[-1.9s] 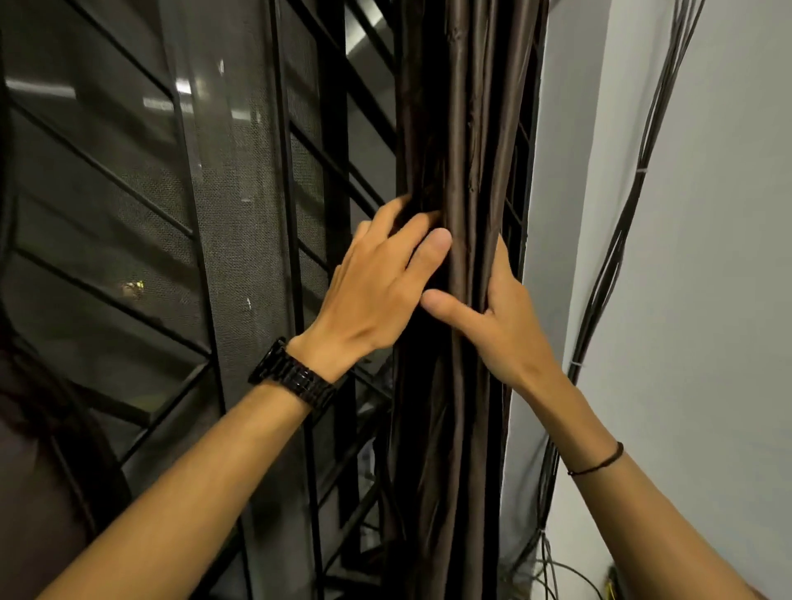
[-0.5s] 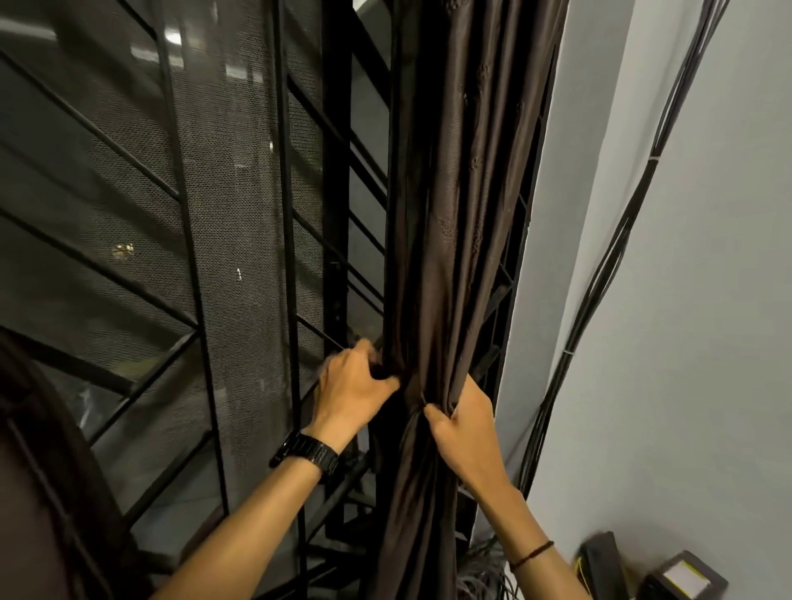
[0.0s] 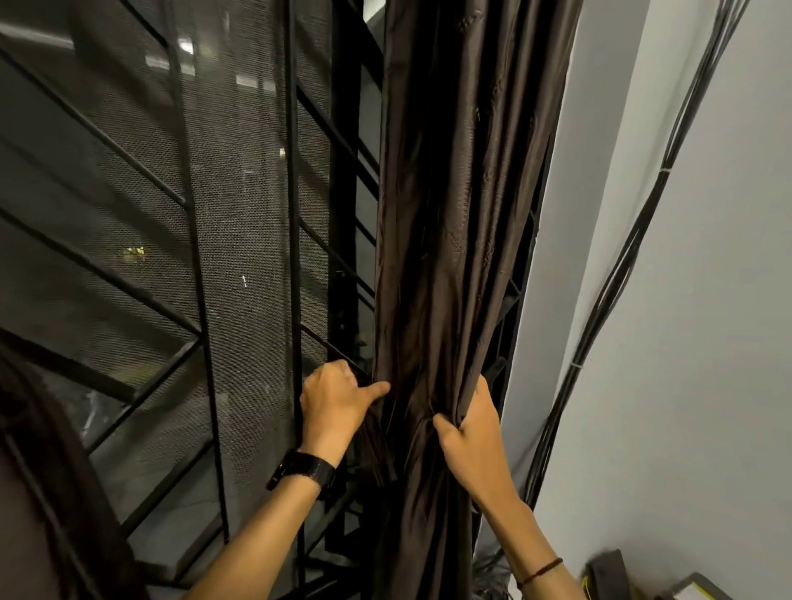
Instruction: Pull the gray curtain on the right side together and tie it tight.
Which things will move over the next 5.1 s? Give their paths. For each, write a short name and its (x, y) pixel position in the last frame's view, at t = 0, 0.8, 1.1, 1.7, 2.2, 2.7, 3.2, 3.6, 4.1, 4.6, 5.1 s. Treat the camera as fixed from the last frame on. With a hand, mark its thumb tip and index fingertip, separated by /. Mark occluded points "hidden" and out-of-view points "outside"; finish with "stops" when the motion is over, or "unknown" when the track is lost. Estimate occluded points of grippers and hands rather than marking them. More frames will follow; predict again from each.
dark gray-brown curtain: (439, 303) (411, 327) (426, 337) (438, 331) (461, 332) (469, 324) (478, 343) (492, 343) (503, 344) (490, 349) (507, 352)
left hand: (387, 378)/(351, 393) (418, 387)/(394, 384) (424, 405)/(410, 364) (454, 386)/(419, 394) (457, 406)/(428, 439) (457, 402)/(459, 433) (474, 442)/(479, 425) (470, 455)/(484, 433) (489, 448)/(501, 441) (470, 450)/(488, 443) (475, 450)/(450, 447)
right hand: (437, 413)/(431, 369) (445, 460)/(416, 422) (439, 404)/(421, 392) (461, 408)/(463, 427) (460, 425)/(466, 407) (479, 421)/(475, 408) (469, 472)/(471, 439) (504, 483)/(494, 462) (512, 441)/(500, 429) (486, 444)/(480, 416) (476, 471)/(497, 459)

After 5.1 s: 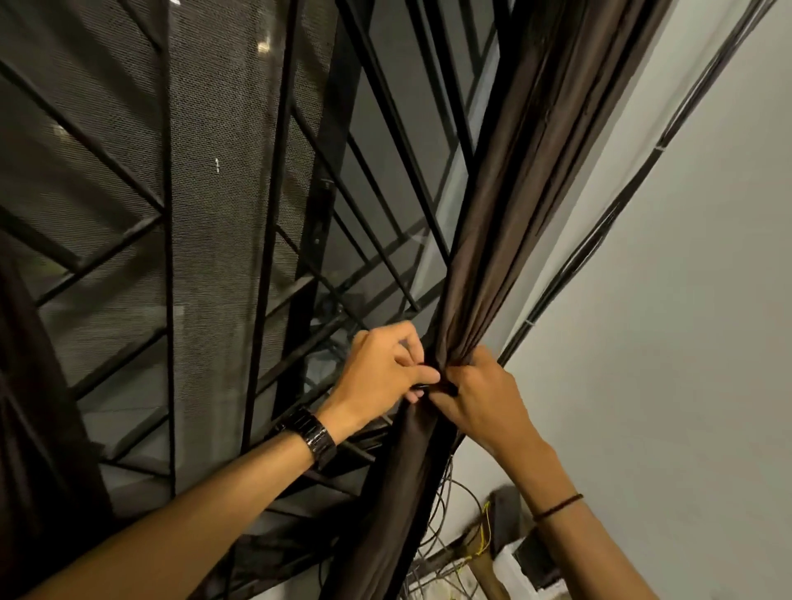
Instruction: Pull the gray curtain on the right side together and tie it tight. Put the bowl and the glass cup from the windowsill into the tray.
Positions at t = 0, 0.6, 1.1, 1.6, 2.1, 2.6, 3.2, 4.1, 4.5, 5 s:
dark gray-brown curtain: (480, 291) (476, 307) (477, 310) (457, 301) (453, 122) (453, 122) (453, 122) outside outside outside
dark gray-brown curtain with white tag: (37, 433) (37, 433) (37, 433) (37, 433) (37, 433) (37, 433) hidden outside outside hidden
left hand: (433, 374)/(411, 367) (428, 362)/(428, 360) (421, 336)/(426, 339) (418, 337)/(414, 334) (314, 205)/(325, 157) outside unknown
right hand: (429, 393)/(448, 387) (447, 390)/(462, 370) (501, 390)/(492, 385) (457, 351)/(482, 329) (354, 193)/(405, 146) outside unknown

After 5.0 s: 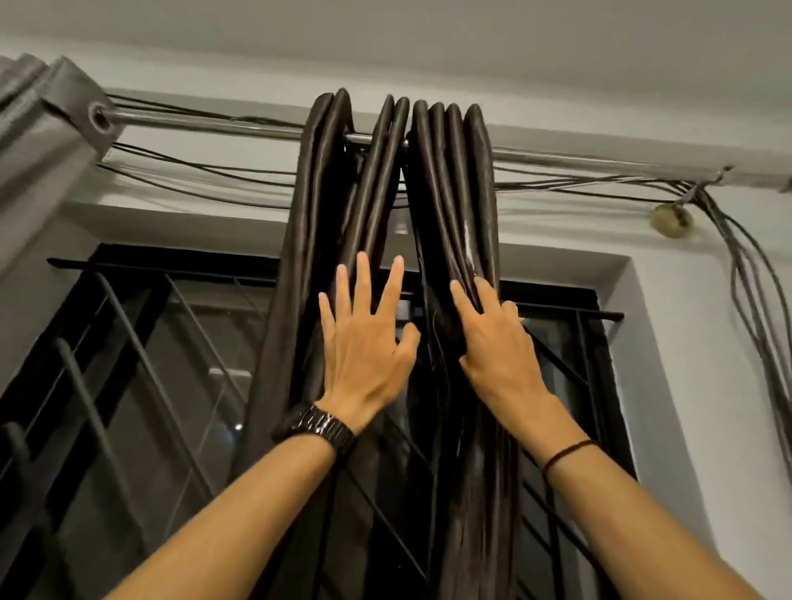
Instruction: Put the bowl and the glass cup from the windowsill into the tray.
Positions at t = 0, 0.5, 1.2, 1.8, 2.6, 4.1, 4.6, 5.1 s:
dark gray-brown curtain: (468, 334) (624, 361) hidden hidden hidden hidden hidden hidden
dark gray-brown curtain with white tag: (316, 309) (310, 350) stops
left hand: (409, 324)/(394, 253) (498, 334)/(483, 274) outside unknown
right hand: (475, 349)/(461, 278) (627, 373)/(622, 316) outside unknown

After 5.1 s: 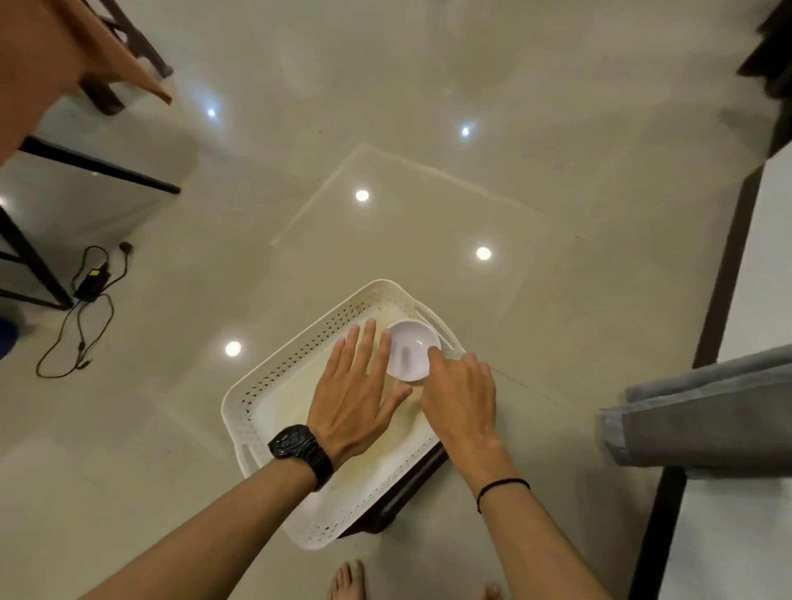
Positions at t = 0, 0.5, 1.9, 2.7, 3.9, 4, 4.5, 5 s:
clear glass cup: outside outside (784, 563) (365, 373) (364, 394) stops
clear glass cup: outside outside outside outside outside outside outside (789, 512)
left hand: (409, 381)/(382, 333) (670, 426)/(645, 354) (686, 525)/(722, 488) (307, 392)/(306, 334) (766, 475)/(739, 407) outside/(790, 445) outside (752, 504)/(735, 447)
right hand: (442, 387)/(434, 367) (695, 433)/(725, 409) (785, 595)/(778, 599) (369, 401)/(371, 397) (770, 475)/outside outside outside outside

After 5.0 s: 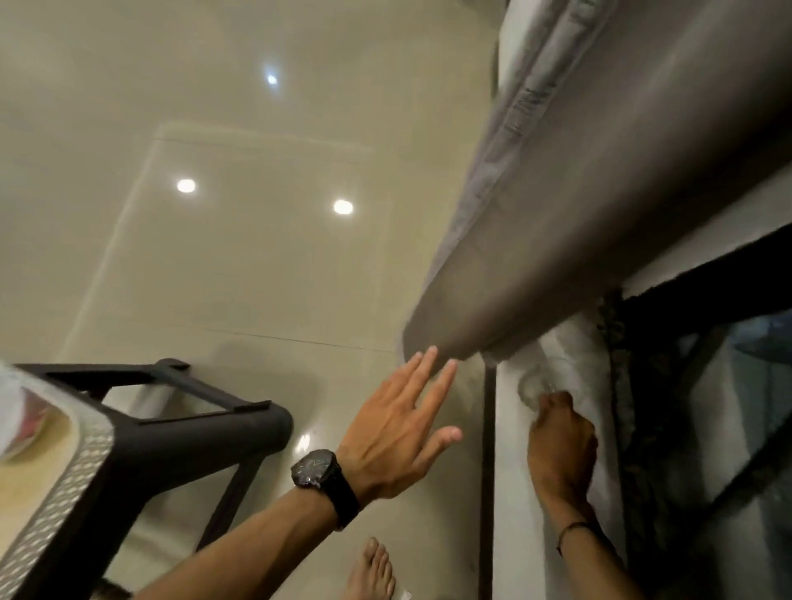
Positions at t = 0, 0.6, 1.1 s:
clear glass cup: (542, 387) outside outside
left hand: (458, 423)/(447, 358) outside outside
right hand: (546, 405)/(545, 417) outside outside

